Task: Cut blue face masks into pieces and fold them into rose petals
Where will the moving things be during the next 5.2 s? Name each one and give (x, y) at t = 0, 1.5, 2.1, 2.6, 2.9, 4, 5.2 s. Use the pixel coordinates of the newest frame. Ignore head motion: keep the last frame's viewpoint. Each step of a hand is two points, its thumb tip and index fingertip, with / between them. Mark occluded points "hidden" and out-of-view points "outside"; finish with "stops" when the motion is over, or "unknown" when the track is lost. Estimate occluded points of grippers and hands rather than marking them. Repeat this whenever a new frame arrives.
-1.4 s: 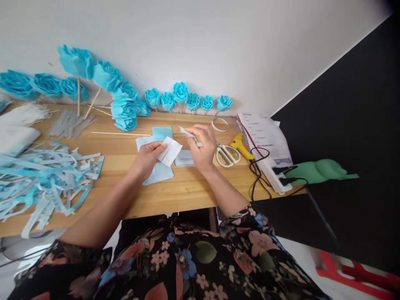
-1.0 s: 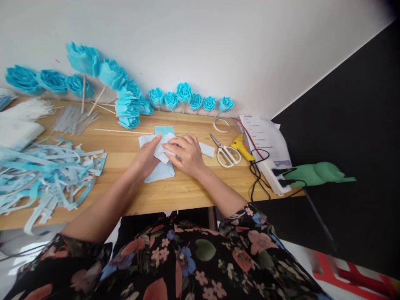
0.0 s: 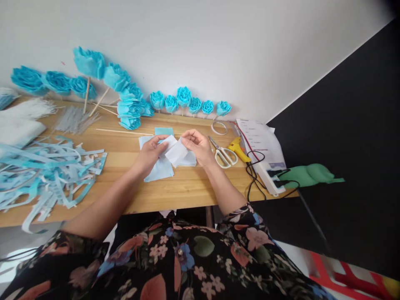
white rectangular mask piece: (169, 143) (175, 148) (173, 146) (175, 148) (199, 137) hidden hidden
left hand: (172, 142)/(171, 138) (176, 146)/(175, 144) (172, 143)/(170, 148) (172, 145)/(168, 151) (177, 153)/(179, 150) (184, 166)/(187, 163) (183, 166)/(183, 166)
right hand: (180, 139)/(180, 138) (180, 137)/(179, 140) (178, 138)/(179, 141) (180, 139)/(179, 141) (207, 131)/(205, 133) (189, 150)/(186, 152) (184, 154)/(182, 153)

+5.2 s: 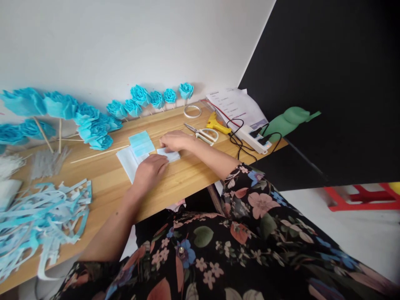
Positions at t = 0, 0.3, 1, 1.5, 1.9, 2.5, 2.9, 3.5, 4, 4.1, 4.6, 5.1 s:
stack of blue and white mask pieces: (169, 155) (170, 156) (158, 155) (160, 153) (160, 154) (160, 154) (163, 153) (163, 157) (163, 151) (164, 154) stops
left hand: (167, 163)/(170, 163) (167, 163)/(170, 164) (158, 155)/(157, 153) (162, 157)/(158, 148) (161, 156)/(159, 152) (160, 157)/(158, 152) (161, 156)/(158, 158) (157, 154)/(157, 156) (158, 156)/(155, 158) (161, 158)/(159, 157) (164, 159)/(161, 159) (161, 157)/(161, 155)
right hand: (167, 151)/(165, 151) (168, 154)/(166, 153) (165, 155)/(160, 150) (168, 155)/(159, 145) (166, 157)/(158, 145) (167, 158)/(169, 157) (167, 152)/(167, 151) (162, 155)/(154, 143) (169, 153)/(172, 153) (171, 156)/(173, 155) (168, 158)/(171, 156) (168, 158)/(169, 157)

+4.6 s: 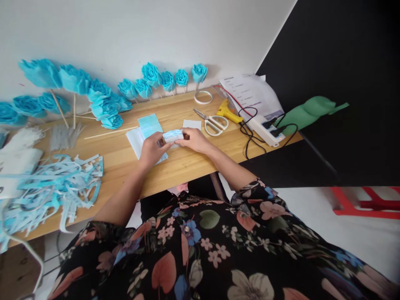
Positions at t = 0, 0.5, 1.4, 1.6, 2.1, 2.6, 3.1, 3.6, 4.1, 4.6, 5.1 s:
left hand: (172, 142)/(168, 142) (169, 139)/(168, 138) (173, 141)/(168, 138) (161, 130)/(164, 129) (153, 127)/(164, 126) (174, 141)/(170, 136) (171, 141)/(168, 142) (169, 139)/(162, 124) (168, 138)/(166, 130) (170, 140)/(161, 123) (161, 134)/(163, 127)
right hand: (175, 142)/(178, 140) (175, 141)/(176, 140) (175, 143)/(179, 143) (175, 143)/(179, 142) (176, 138)/(180, 139) (174, 140)/(180, 141) (173, 141)/(171, 132) (174, 128)/(176, 128) (177, 125)/(178, 126) (178, 126)/(178, 127) (177, 131)/(178, 132)

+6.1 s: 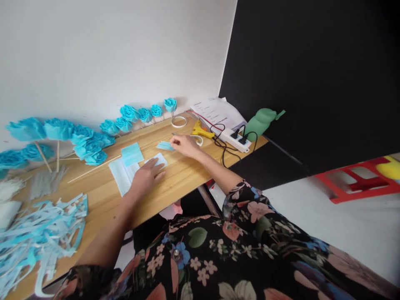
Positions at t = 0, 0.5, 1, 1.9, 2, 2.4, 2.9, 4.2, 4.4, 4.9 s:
stack of blue and white mask pieces: (159, 161) (159, 161) (159, 161) (159, 161) (159, 161) (159, 164) (159, 163) (151, 153) stops
pleated blue and white mask piece: (166, 146) (156, 153) (149, 145) (155, 164) (155, 163) hidden hidden hidden hidden hidden
left hand: (164, 171)/(164, 167) (160, 153)/(160, 151) (147, 150)/(136, 134) (137, 159)/(134, 148) (138, 161)/(143, 153) (156, 171)/(160, 167) (157, 170)/(158, 173) (152, 155)/(144, 145) (151, 156)/(149, 153) (148, 155)/(148, 157)
right hand: (171, 145)/(171, 146) (164, 152)/(159, 148) (152, 139)/(154, 141) (155, 157)/(157, 159) (156, 157)/(157, 159) (157, 157)/(158, 159) (156, 159)/(157, 158) (157, 154)/(158, 153) (155, 155)/(156, 153) (155, 154)/(159, 155)

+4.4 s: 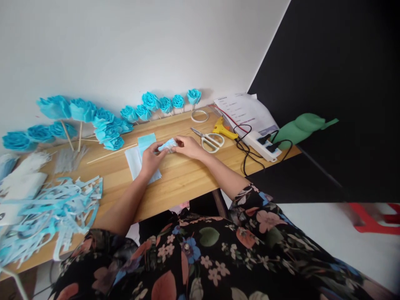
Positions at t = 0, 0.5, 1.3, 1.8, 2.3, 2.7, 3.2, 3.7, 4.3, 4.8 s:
stack of blue and white mask pieces: (168, 147) (166, 148) (167, 147) (171, 154) (169, 147) (168, 146) (170, 145) (173, 152) stops
left hand: (167, 149)/(166, 146) (164, 148)/(164, 150) (164, 147)/(162, 151) (171, 151)/(169, 153) (163, 145)/(160, 145) (162, 144)/(158, 144) (165, 145)/(167, 144) (172, 149)/(169, 157) (169, 151)/(168, 158) (170, 151)/(165, 159)
right hand: (172, 148)/(172, 147) (171, 148)/(175, 149) (169, 147)/(176, 148) (169, 148)/(171, 148) (174, 140)/(176, 141) (171, 148)/(168, 140) (173, 141)/(176, 143) (169, 146)/(168, 146) stops

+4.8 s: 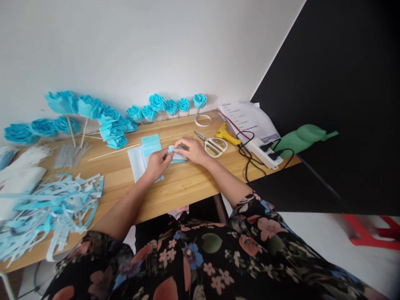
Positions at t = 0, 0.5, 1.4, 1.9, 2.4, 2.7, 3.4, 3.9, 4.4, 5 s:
stack of blue and white mask pieces: (177, 155) (177, 155) (177, 154) (173, 154) (176, 155) (176, 156) (175, 158) (177, 157) (171, 155) (171, 148)
left hand: (174, 153)/(168, 161) (170, 149)/(171, 155) (169, 148)/(171, 154) (164, 145)/(165, 155) (168, 148)/(170, 153) (170, 148)/(169, 154) (171, 147)/(168, 153) (175, 151)/(171, 151) (172, 153)/(169, 141) (170, 154)/(167, 140)
right hand: (174, 150)/(175, 150) (174, 149)/(175, 149) (175, 148)/(172, 142) (175, 149)/(175, 149) (174, 148)/(171, 144) (173, 148)/(175, 149) (173, 152)/(172, 153) (174, 149)/(173, 148) (174, 150)/(170, 147) (176, 153)/(176, 151)

